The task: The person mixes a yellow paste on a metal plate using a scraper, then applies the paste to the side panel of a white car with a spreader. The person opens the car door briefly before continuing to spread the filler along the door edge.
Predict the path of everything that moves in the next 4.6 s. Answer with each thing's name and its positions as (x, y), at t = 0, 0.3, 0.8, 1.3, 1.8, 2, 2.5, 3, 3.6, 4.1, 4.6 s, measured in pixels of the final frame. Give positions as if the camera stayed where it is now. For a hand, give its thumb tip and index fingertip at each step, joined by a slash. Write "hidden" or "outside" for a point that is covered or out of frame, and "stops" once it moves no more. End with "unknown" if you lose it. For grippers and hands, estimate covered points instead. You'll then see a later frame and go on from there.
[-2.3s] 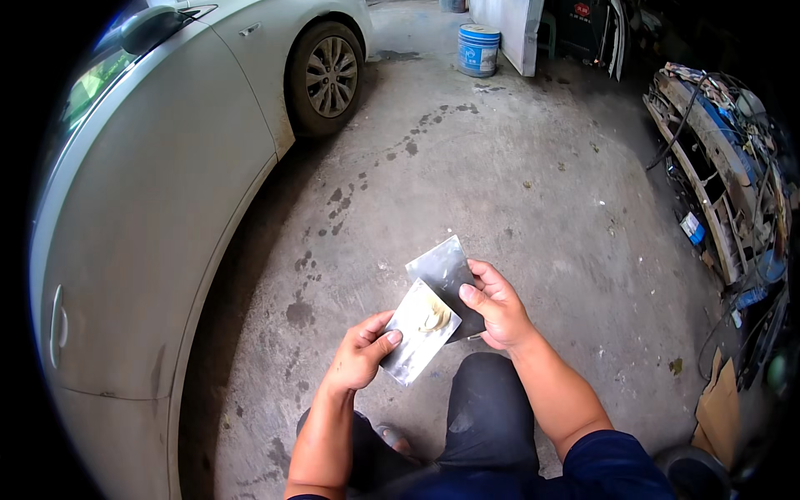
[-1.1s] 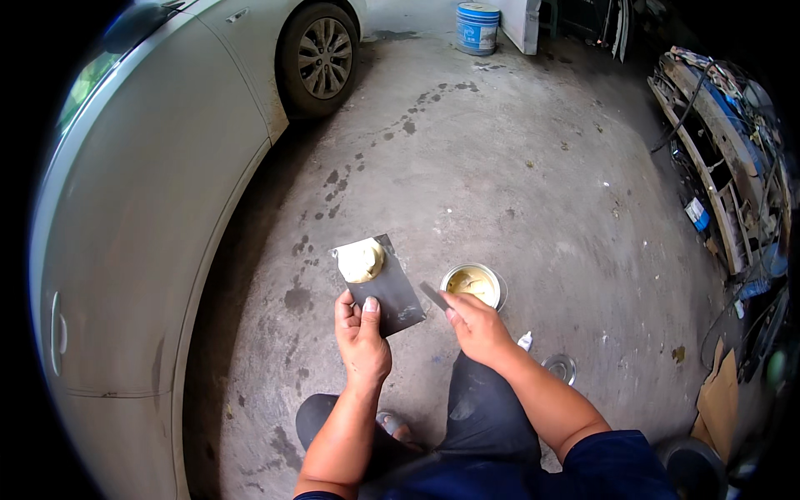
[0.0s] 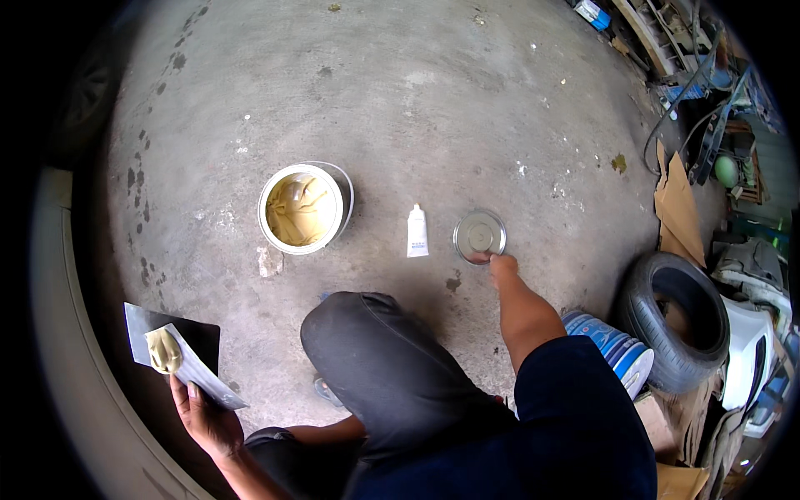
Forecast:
metal mixing plate with yellow filler: (194, 367) (194, 367) (197, 364) (197, 361) (203, 351) (208, 346) (206, 320) (199, 316) (203, 322) (210, 306) (208, 301)
dark metal scraper: (172, 335) (172, 340) (171, 343) (172, 339) (164, 334) (169, 333) (169, 309) (159, 305) (167, 309) (174, 299) (171, 291)
round metal can lid: (479, 236) (483, 207) (295, 216) stops
white hardener tube: (418, 232) (418, 232) (418, 232) (418, 232) (418, 239) (409, 218) (212, 349) (185, 411) (199, 386) (193, 383) (194, 372)
left hand: (191, 389)/(176, 359) (193, 386)/(177, 360) (195, 383)/(182, 361) (194, 379)/(182, 357) (201, 367)/(188, 346) (205, 362)/(193, 343) (205, 336)/(191, 318) (198, 333)/(183, 315) (201, 333)/(188, 318) (207, 322)/(196, 306) (207, 318)/(195, 301)
right hand: (493, 255)/(495, 260) (496, 215)/(504, 209) (332, 258)/(324, 255) (428, 212)/(443, 206) (426, 218)/(438, 209) (425, 184)/(423, 182) (244, 255)/(238, 234) (200, 332)/(198, 298) (205, 320)/(209, 293) (206, 319)/(203, 291) (215, 302)/(203, 280)

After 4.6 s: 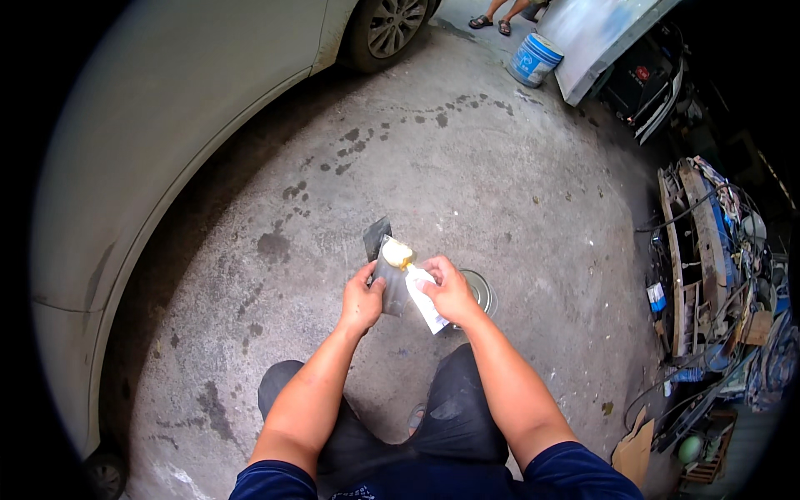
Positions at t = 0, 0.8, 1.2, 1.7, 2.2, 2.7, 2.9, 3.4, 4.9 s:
metal mixing plate with yellow filler: (394, 275) (402, 276) (402, 276) (402, 276) (395, 276) (391, 272) (395, 285) outside hidden
dark metal scraper: (378, 240) (386, 238) (386, 236) (386, 237) (377, 240) (370, 234) (373, 244) (394, 233) hidden
white hardener tube: (426, 297) (425, 282) (425, 283) (427, 285) (461, 279) (461, 284) (468, 292) hidden hidden
left hand: (382, 280)/(379, 263) (390, 279)/(383, 262) (390, 279)/(384, 262) (389, 279)/(383, 261) (383, 279)/(380, 261) (379, 282)/(371, 263) (382, 293)/(377, 272) outside/(467, 430) unknown
right hand: (419, 283)/(424, 266) (432, 264)/(426, 253) (430, 266)/(428, 256) (427, 267)/(427, 258) (466, 262)/(465, 254) (459, 304)/(463, 294) (461, 315)/(467, 312) (619, 279)/(498, 247) unknown

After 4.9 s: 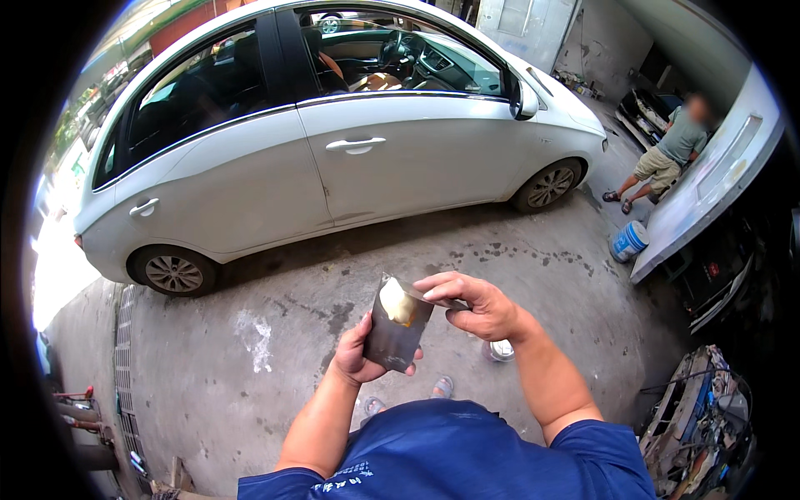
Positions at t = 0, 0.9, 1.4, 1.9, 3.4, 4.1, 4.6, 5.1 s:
metal mixing plate with yellow filler: (398, 325) (396, 304) (390, 263) (398, 301) (386, 265) (401, 308) stops
dark metal scraper: (440, 300) (412, 258) (431, 311) (428, 270) (433, 305) (427, 266) (463, 299) (438, 263)
left hand: (361, 312)/(406, 307) (357, 287)/(404, 275) (361, 272)/(392, 247) (366, 286)/(409, 280) (362, 271)/(386, 247) (373, 291)/(412, 286) stops
right hand: (453, 315)/(429, 301) (453, 276)/(423, 265) (442, 308)/(433, 288) (453, 292)/(437, 278) (442, 296)/(435, 279) (456, 273)/(436, 270) (466, 286)/(443, 284) (454, 283)/(444, 256)

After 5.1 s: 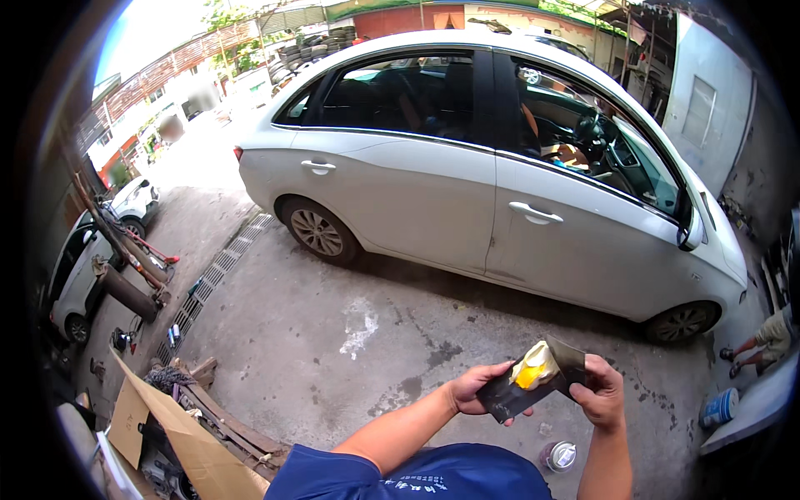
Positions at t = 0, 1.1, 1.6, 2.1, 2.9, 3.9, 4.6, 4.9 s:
metal mixing plate with yellow filler: (520, 382) (520, 386) (517, 357) (514, 380) (512, 381) (512, 379) (511, 343) (504, 370)
dark metal scraper: (570, 367) (560, 372) (537, 365) (553, 353) (557, 371) (556, 366) (528, 336) (541, 347)
left hand: (508, 360)/(539, 372) (503, 361)/(540, 372) (505, 349)/(522, 335) (497, 347)/(535, 358) (504, 347)/(536, 361) (496, 351)/(532, 363) (496, 342)/(511, 328) (486, 341)/(523, 348)
right hand: (572, 390)/(578, 365) (572, 400)/(563, 381) (553, 389)/(546, 366) (570, 383)/(557, 364) (583, 396)/(570, 388) (570, 390)/(568, 369) (548, 371)/(540, 347) (563, 379)/(550, 360)

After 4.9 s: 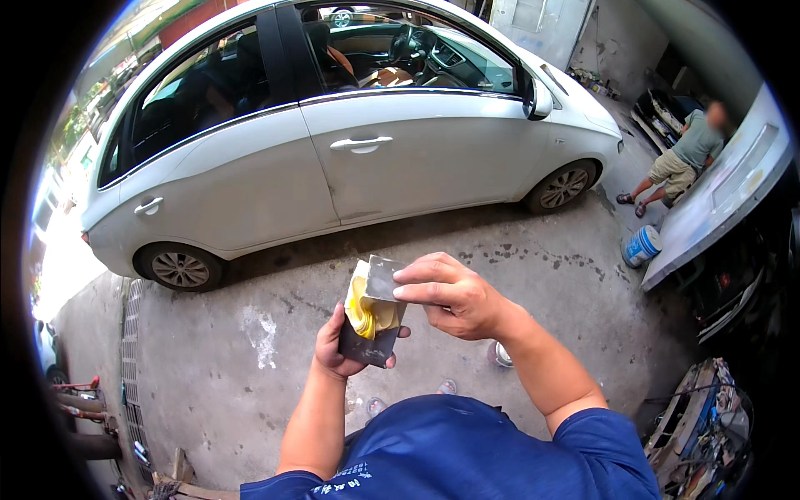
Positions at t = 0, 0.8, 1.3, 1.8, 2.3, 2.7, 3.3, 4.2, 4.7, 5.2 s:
metal mixing plate with yellow filler: (371, 319) (384, 296) (374, 297) (364, 296) (364, 292) (388, 316) (396, 349) (397, 294) (383, 327) (373, 289)
dark metal scraper: (389, 280) (440, 288) (418, 249) (398, 284) (433, 319) (442, 292) (441, 324) (425, 334) (414, 302) (392, 283)
left hand: (336, 299)/(380, 286) (367, 300)/(387, 281) (340, 293)/(380, 278) (337, 293)/(368, 277) (333, 296)/(370, 271) (363, 310)/(396, 299) (359, 322)/(408, 326) (373, 309)/(396, 280) (348, 308)/(397, 302) (350, 287)/(374, 267)
right hand: (436, 300)/(404, 290) (450, 275)/(436, 247) (435, 270)/(418, 248) (435, 306)/(407, 294) (449, 308)/(439, 285) (462, 300)/(440, 289) (451, 314)/(432, 303) (431, 326)/(426, 302) (445, 320)/(418, 309) (419, 299)/(400, 279)

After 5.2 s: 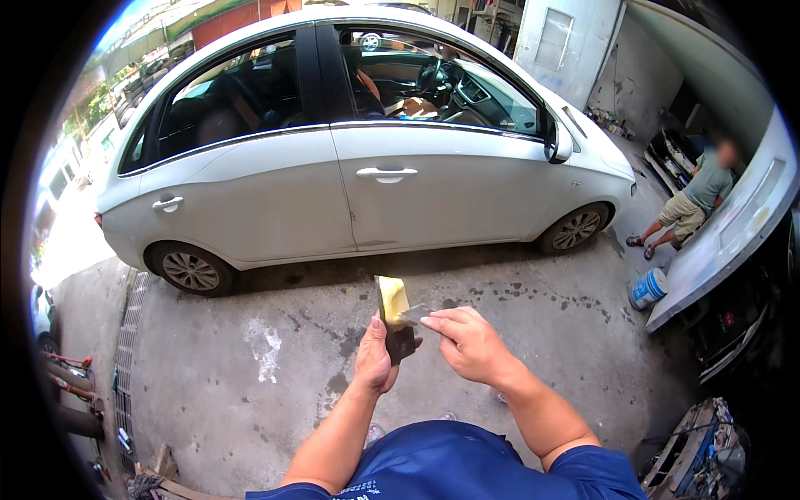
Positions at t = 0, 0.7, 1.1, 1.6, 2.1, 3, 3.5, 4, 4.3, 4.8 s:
metal mixing plate with yellow filler: (396, 319) (401, 328) (413, 323) (408, 353) (405, 358) (420, 331) (447, 321) (427, 354) (413, 319) (418, 354)
dark metal scraper: (418, 315) (463, 293) (465, 323) (450, 312) (483, 370) (518, 312) (477, 346) (466, 320) (432, 320) (441, 317)
left hand: (375, 315)/(398, 298) (361, 317)/(413, 305) (395, 324)/(422, 310) (378, 327)/(422, 329) (381, 332)/(426, 341) (389, 314)/(431, 309) (440, 339)/(451, 311) (391, 329)/(440, 329) (392, 315)/(419, 299) (384, 326)/(432, 321)
right hand: (442, 333)/(425, 312) (477, 315)/(464, 297) (472, 318)/(464, 299) (482, 334)/(467, 325) (485, 366)/(461, 354) (520, 325)/(516, 296) (486, 333)/(481, 310) (481, 340)/(465, 321) (456, 344)/(441, 325) (483, 343)/(456, 332)

